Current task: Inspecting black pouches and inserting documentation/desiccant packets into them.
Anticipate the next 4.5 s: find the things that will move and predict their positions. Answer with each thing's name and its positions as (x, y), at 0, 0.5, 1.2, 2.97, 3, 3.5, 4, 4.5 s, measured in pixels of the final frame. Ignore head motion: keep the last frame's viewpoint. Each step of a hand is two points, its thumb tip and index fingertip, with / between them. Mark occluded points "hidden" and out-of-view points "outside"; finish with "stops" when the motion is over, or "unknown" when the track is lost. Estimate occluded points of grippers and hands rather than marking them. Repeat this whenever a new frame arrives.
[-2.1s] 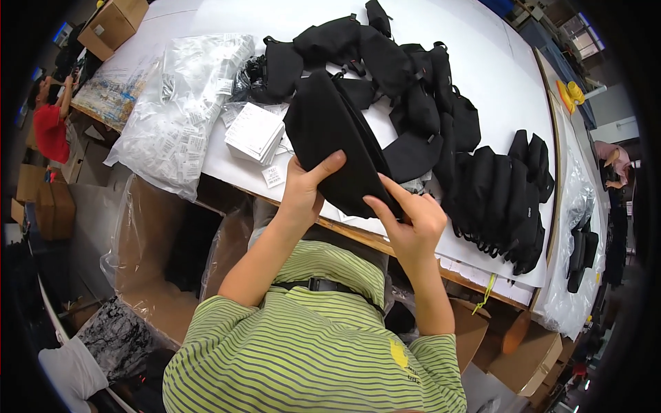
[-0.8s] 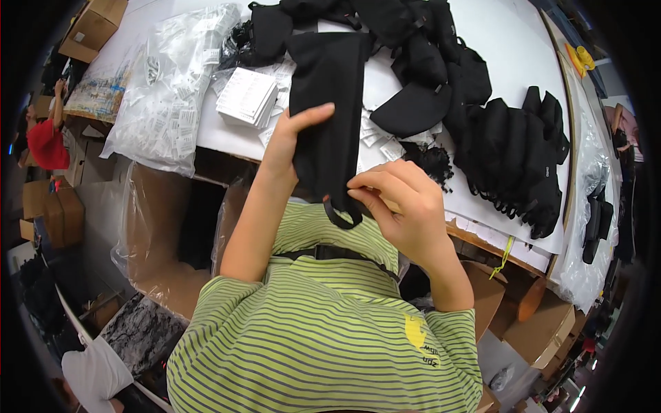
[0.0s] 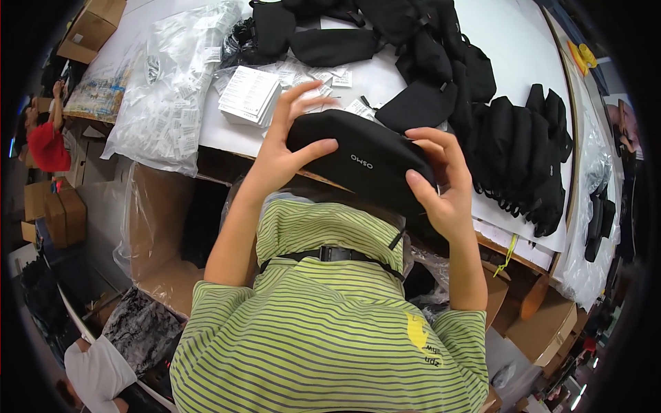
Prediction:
black zip pouch: (362, 160) (379, 186) (548, 160) stops
black and white hang tag: (248, 92) (248, 92) (248, 92) (240, 88) (241, 87) (243, 72) (375, 147) (381, 144)
thin black tag string: hidden hidden hidden (452, 142) (457, 140) (518, 119) (401, 131) (400, 130)
left hand: (335, 141)/(322, 93) (336, 170)/(345, 157) (246, 119)/(234, 99) (245, 94)/(227, 91) (243, 94)/(227, 91) (244, 79)/(239, 69) (375, 149)/(385, 119) (379, 153)/(397, 127)
right hand: (406, 172)/(406, 142) (426, 211)/(415, 184) (554, 177)/(557, 171) (456, 141)/(460, 141) (463, 138)/(466, 138) (525, 123)/(516, 115) (403, 135)/(408, 134) (399, 136)/(405, 131)

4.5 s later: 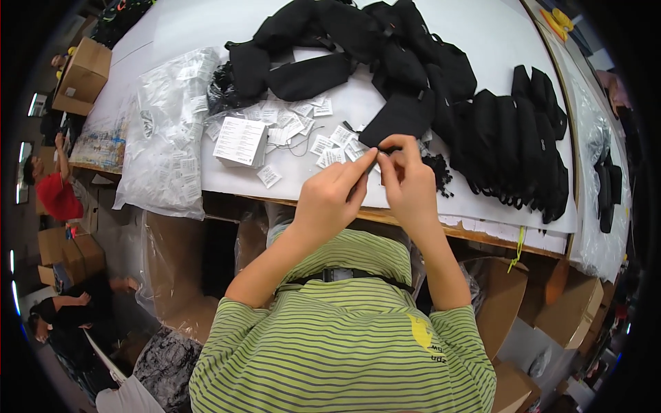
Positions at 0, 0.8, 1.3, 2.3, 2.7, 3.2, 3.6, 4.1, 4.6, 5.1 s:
black zip pouch: (399, 120) (399, 120) (360, 89) (311, 142) (314, 145) (318, 149) (318, 147) (318, 154) stops
black and white hang tag: (362, 170) (381, 214) (426, 182) (372, 198) (346, 206) (356, 200) (365, 195) (358, 217) stops
thin black tag string: (379, 152) (383, 177) (454, 168) (334, 190) (336, 188) (336, 197) (331, 189) (360, 197) (354, 206) (356, 202)
left hand: (363, 178)/(374, 151) (374, 171)/(375, 161) (326, 89)/(317, 76) (327, 193)/(324, 187) (324, 189)/(321, 184) (326, 198)/(325, 191) (306, 184)/(309, 183) (352, 204)/(350, 201) (349, 212)/(345, 211) (348, 211)/(343, 210)
right hand: (379, 157)/(385, 151) (392, 183)/(392, 189) (459, 171)/(452, 173) (340, 196)/(339, 189) (342, 194)/(341, 189) (342, 204)/(343, 198) (377, 193)/(384, 189) (370, 194)/(369, 193) (359, 203)/(360, 199) (362, 199)/(360, 198)

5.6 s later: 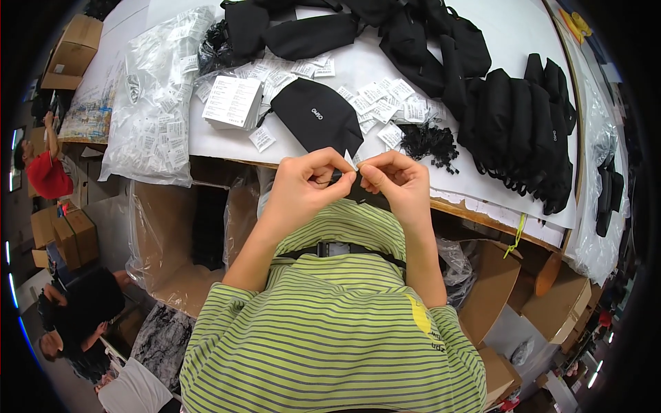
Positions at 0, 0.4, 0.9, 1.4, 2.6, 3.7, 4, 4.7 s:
black zip pouch: (317, 118) (316, 118) (316, 122) (333, 106) (333, 157) (278, 141) (311, 196) (343, 187)
black and white hang tag: (357, 190) (358, 193) (361, 199) (363, 204) (380, 213) (417, 176) (463, 139) (344, 163)
thin black tag string: (357, 170) (355, 173) hidden hidden hidden (370, 155) (409, 170) hidden
left hand: (348, 177)/(344, 177) (350, 179)/(345, 179) (364, 216)/(362, 209) (326, 146)/(330, 125) (318, 171)/(326, 161) (269, 168)/(260, 155) (295, 203)/(287, 189) (329, 209)/(325, 191)
right hand: (363, 167)/(361, 166) (360, 173)/(358, 173) (325, 159)/(324, 119) (363, 127)/(358, 112) (361, 158)/(353, 143) (408, 191)/(408, 156) (460, 141)/(450, 147) (363, 172)/(372, 171)

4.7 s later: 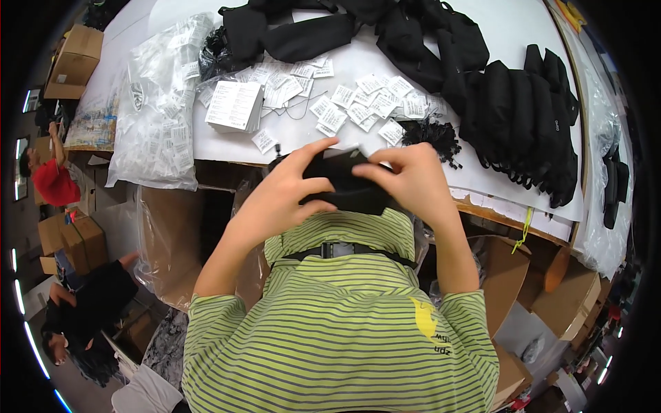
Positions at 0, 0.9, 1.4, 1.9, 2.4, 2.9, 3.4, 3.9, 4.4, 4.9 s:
black zip pouch: (346, 186) (347, 175) (322, 137) (318, 132) (362, 160) (324, 137) (341, 134) (367, 165) (411, 186) (578, 123)
black and white hang tag: (346, 162) (359, 177) (348, 140) hidden hidden hidden hidden hidden hidden hidden
left hand: (333, 208)/(328, 190) (333, 131)/(327, 122) (303, 156)/(324, 131) (328, 138)/(330, 124) (371, 170)/(366, 145) (328, 121)/(336, 117) (320, 124)/(339, 120) (331, 164)/(323, 110) (318, 179)/(328, 150) (234, 119)/(217, 100)
right hand: (366, 170)/(375, 169) (372, 208)/(380, 199) (361, 181)/(368, 167) (372, 167)/(378, 157) (412, 120)/(418, 101) (386, 186)/(383, 178) (374, 196)/(361, 168) (417, 164)/(417, 136) (446, 183)/(440, 166) (580, 145)/(592, 145)

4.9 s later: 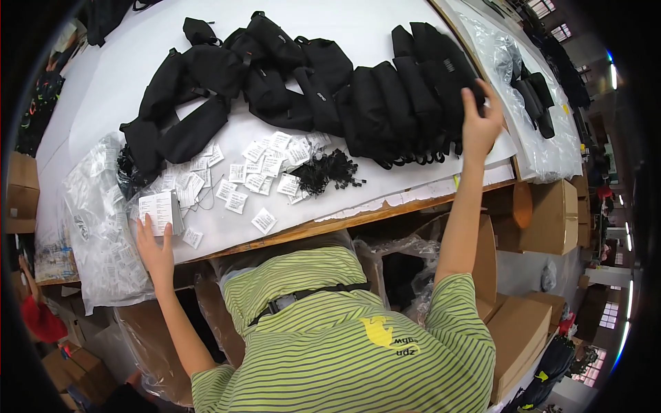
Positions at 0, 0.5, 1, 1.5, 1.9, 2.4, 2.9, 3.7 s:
black zip pouch: (450, 74) (425, 85) stops
black and white hang tag: (156, 212) (156, 212) (152, 216) (157, 220) (221, 225) (241, 226) (243, 230) (277, 255)
thin black tag string: hidden hidden hidden (294, 152) (278, 189) (264, 201) (267, 208) (272, 226)
left hand: (163, 226)/(144, 215) (158, 226)/(136, 219) (154, 225)/(133, 223) (155, 220)/(145, 214) (238, 220)/(222, 207) (256, 225)/(245, 213) (257, 226)/(247, 215) (262, 227)/(263, 226)
right hand: (465, 93)/(478, 83) (404, 120)/(410, 109) (298, 167)/(301, 164) (295, 145)/(297, 152) (281, 182)/(282, 187) (273, 195)/(270, 200) (271, 208)/(272, 212) (272, 222)/(270, 217)

